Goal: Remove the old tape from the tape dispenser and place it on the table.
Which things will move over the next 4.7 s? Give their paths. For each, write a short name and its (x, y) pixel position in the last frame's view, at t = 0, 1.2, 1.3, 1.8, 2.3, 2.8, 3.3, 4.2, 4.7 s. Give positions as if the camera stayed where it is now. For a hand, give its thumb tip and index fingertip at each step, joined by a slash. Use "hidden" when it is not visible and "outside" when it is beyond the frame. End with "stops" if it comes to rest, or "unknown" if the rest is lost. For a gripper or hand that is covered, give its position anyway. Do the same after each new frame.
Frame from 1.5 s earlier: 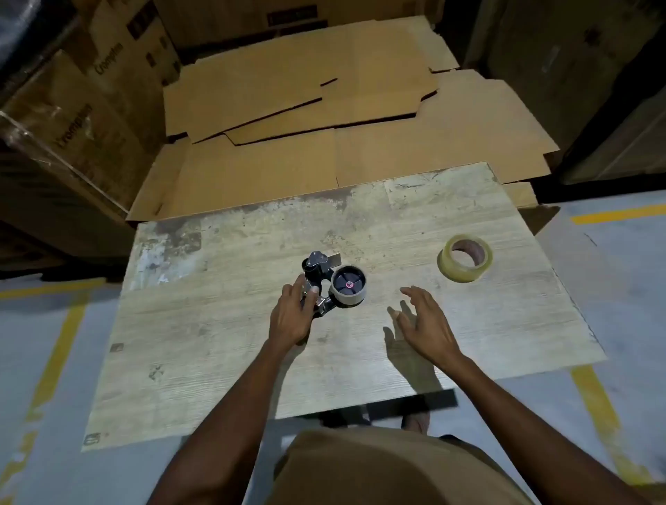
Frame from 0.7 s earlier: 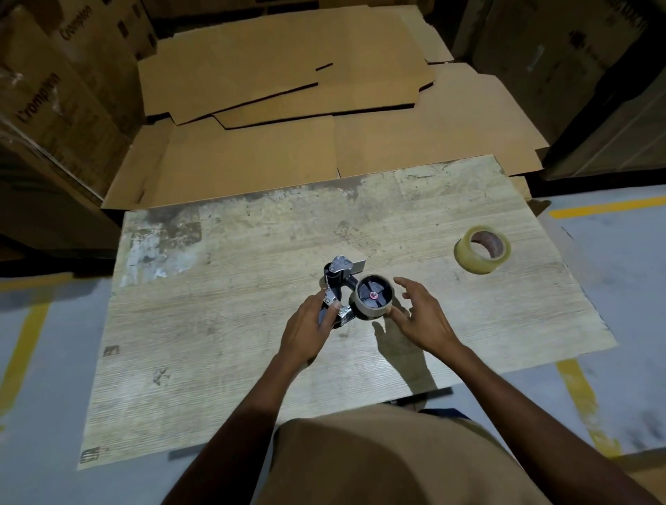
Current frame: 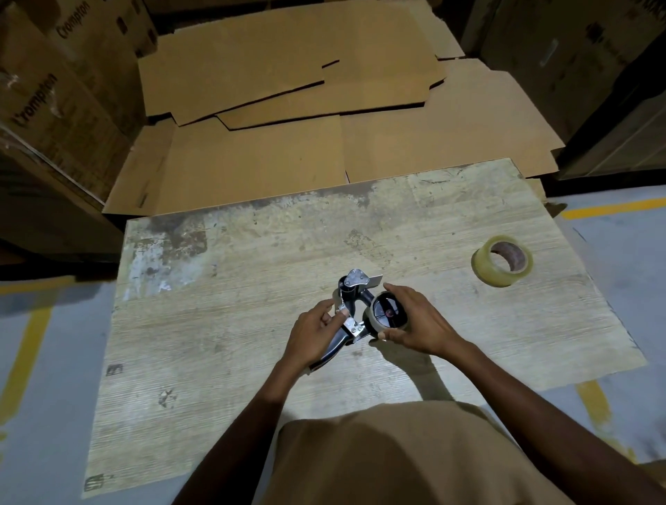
black and metal tape dispenser: (352, 315) (366, 303) (369, 297) (408, 256) (389, 264) (374, 309) (377, 310) (379, 314) (382, 308)
empty cardboard tape core: (385, 314) (399, 311) (405, 309) (442, 264) (428, 270) (412, 313) stops
left hand: (344, 308)/(341, 302) (348, 303)/(336, 322) (344, 310)/(339, 307) (379, 283)/(371, 255) (354, 289)/(348, 264) (347, 334)/(349, 326) (368, 275)/(356, 290) (380, 269)/(355, 301) (375, 274)/(364, 271)
right hand: (379, 334)/(386, 283) (390, 325)/(406, 288) (394, 325)/(410, 288) (425, 285)/(456, 245) (422, 294)/(440, 248) (404, 331)/(414, 289) (403, 329)/(416, 287) (396, 328)/(411, 283) (398, 326)/(407, 285)

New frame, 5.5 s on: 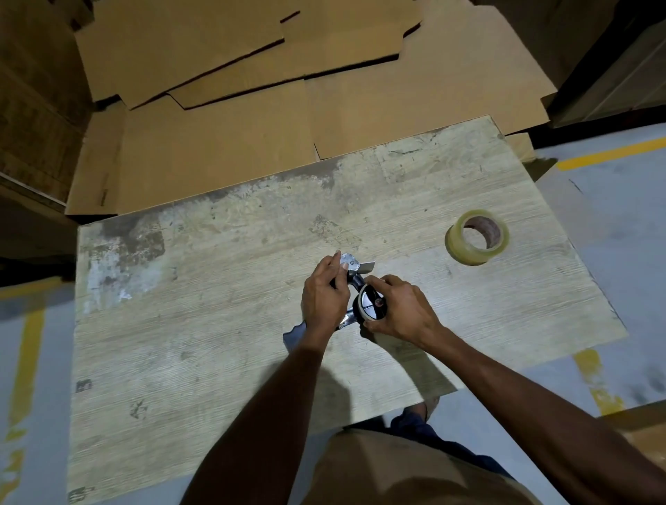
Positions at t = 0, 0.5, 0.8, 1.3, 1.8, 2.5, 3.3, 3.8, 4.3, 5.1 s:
black and metal tape dispenser: (347, 305) (347, 300) (349, 303) (346, 303) (351, 305) (351, 302) (350, 291) stops
empty cardboard tape core: (371, 304) (371, 295) (373, 296) (373, 299) (376, 303) (376, 303) (380, 291) (381, 290) (383, 289) (384, 297)
left hand: (340, 263)/(337, 253) (337, 259)/(334, 251) (339, 262)/(325, 250) (339, 266)/(314, 294) (348, 259)/(319, 289) (346, 259)/(316, 286) (343, 248)/(320, 278) (348, 246)/(321, 277) (347, 246)/(317, 276) (352, 249)/(324, 278)
right hand: (365, 323)/(366, 280) (360, 318)/(370, 277) (360, 316)/(373, 279) (360, 318)/(373, 275) (364, 322)/(373, 279) (365, 328)/(371, 281) (368, 303)/(391, 268) (359, 302)/(384, 268) (361, 304)/(391, 281) (363, 324)/(386, 272)

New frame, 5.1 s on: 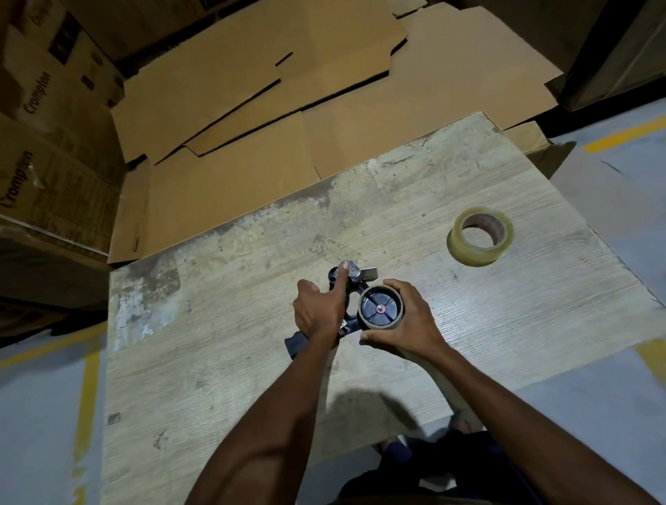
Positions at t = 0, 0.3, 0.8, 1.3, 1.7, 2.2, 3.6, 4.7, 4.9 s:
left hand: (343, 263)/(321, 295) (348, 258)/(319, 288) (348, 259)/(318, 288) (354, 261)/(323, 287) (358, 264)/(332, 306) (362, 265)/(337, 306) (361, 258)/(331, 297) stops
right hand: (362, 339)/(382, 283) (365, 330)/(373, 291) (366, 330)/(373, 289) (368, 333)/(374, 293) (362, 337)/(376, 289) (365, 337)/(375, 290) (363, 328)/(374, 293) (375, 329)/(384, 281) (383, 308)/(393, 285)

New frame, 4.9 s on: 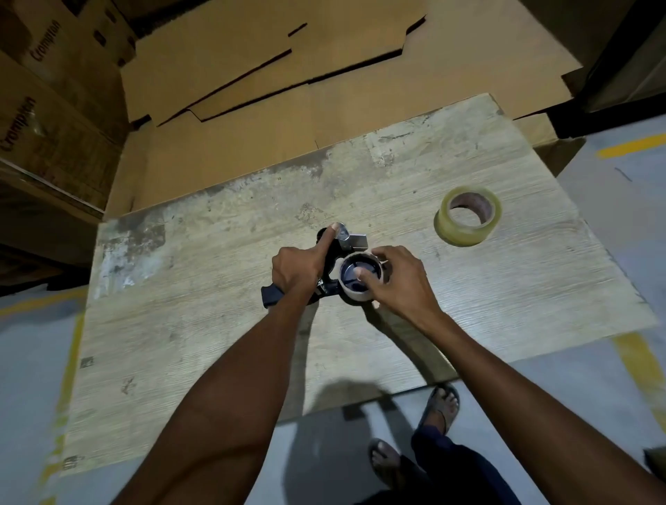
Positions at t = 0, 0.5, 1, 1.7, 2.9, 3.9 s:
empty cardboard tape core: (361, 276) (357, 270) (357, 269) (356, 265) (360, 261) (363, 267)
left hand: (338, 220)/(312, 265) (327, 218)/(307, 263) (323, 218)/(309, 264) (320, 217)/(306, 261) (328, 215)/(317, 261) (332, 214)/(313, 250)
right hand: (357, 273)/(371, 254) (380, 260)/(386, 277) (365, 247)/(367, 241) (379, 270)/(383, 259) (359, 296)/(359, 290) (374, 291)/(372, 293)

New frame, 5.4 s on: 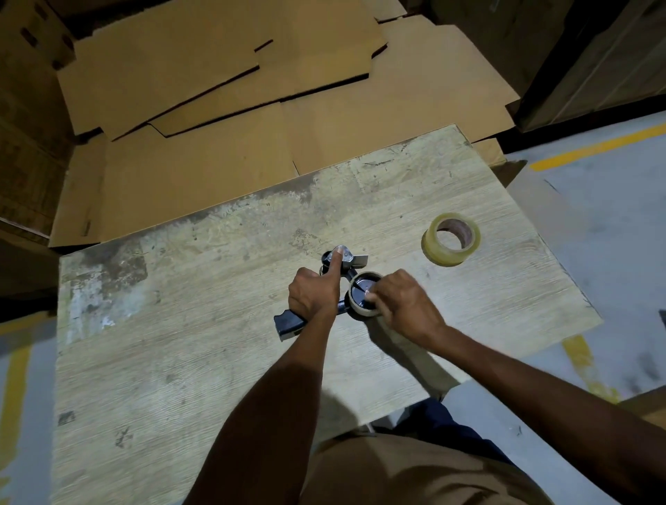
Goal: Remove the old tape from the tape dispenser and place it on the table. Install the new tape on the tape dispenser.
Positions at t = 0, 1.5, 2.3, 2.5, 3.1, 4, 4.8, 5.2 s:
black and metal tape dispenser: (341, 293) (342, 292) (347, 289) (344, 286) (346, 286) (342, 283) (342, 283) (328, 297)
empty cardboard tape core: (366, 294) (366, 294) (367, 292) (371, 270) (408, 276) (501, 290) (494, 295) (494, 295)
full yellowish tape roll: (451, 238) (451, 238) (451, 238) (451, 238) (451, 238) (451, 238) (443, 238) (404, 252)
left hand: (340, 247)/(322, 283) (342, 246)/(323, 282) (349, 243)/(326, 281) (342, 240)/(326, 277) (343, 243)/(322, 281) (331, 244)/(315, 283) (330, 242)/(317, 281) (317, 250)/(306, 294)
right hand: (372, 295)/(376, 295) (356, 308)/(374, 271) (357, 313)/(368, 274) (363, 293)/(373, 252) (390, 297)/(410, 248) (467, 295)/(512, 256) (427, 250)/(470, 217) (402, 285)/(420, 226)

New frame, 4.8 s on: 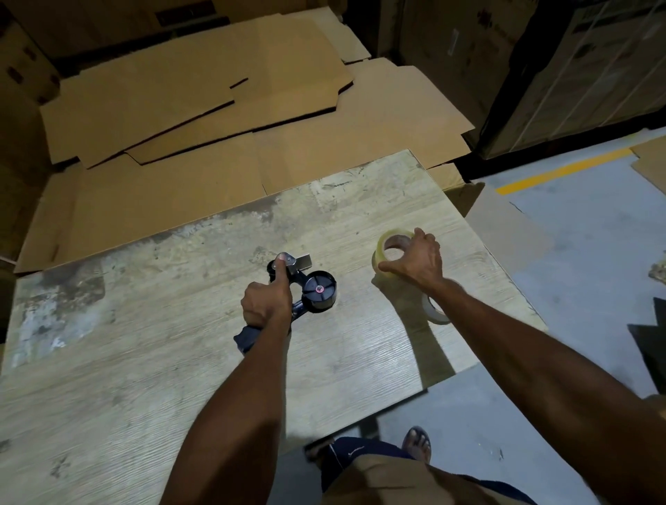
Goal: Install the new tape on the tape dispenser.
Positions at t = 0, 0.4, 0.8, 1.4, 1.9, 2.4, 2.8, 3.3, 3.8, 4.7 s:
black and metal tape dispenser: (297, 297) (281, 310) (268, 315) (261, 315) (257, 313) stops
full yellowish tape roll: (395, 252) (349, 263) (336, 285) (302, 298) (297, 300) stops
left hand: (282, 256)/(272, 296) (267, 263)/(259, 308) (258, 274)/(250, 316) (242, 285)/(240, 317) (232, 285)/(248, 312) (270, 298)/(257, 292) (273, 299)/(256, 290) (272, 296)/(238, 283) (274, 298)/(226, 280) (276, 297)/(232, 281)
right hand: (377, 263)/(418, 231) (343, 293)/(363, 237) (329, 324)/(347, 257) (305, 333)/(301, 266) (304, 332)/(293, 269) (300, 329)/(306, 266) (319, 293)/(320, 289) (320, 287)/(325, 290) (317, 285)/(325, 288) (316, 288)/(329, 296)

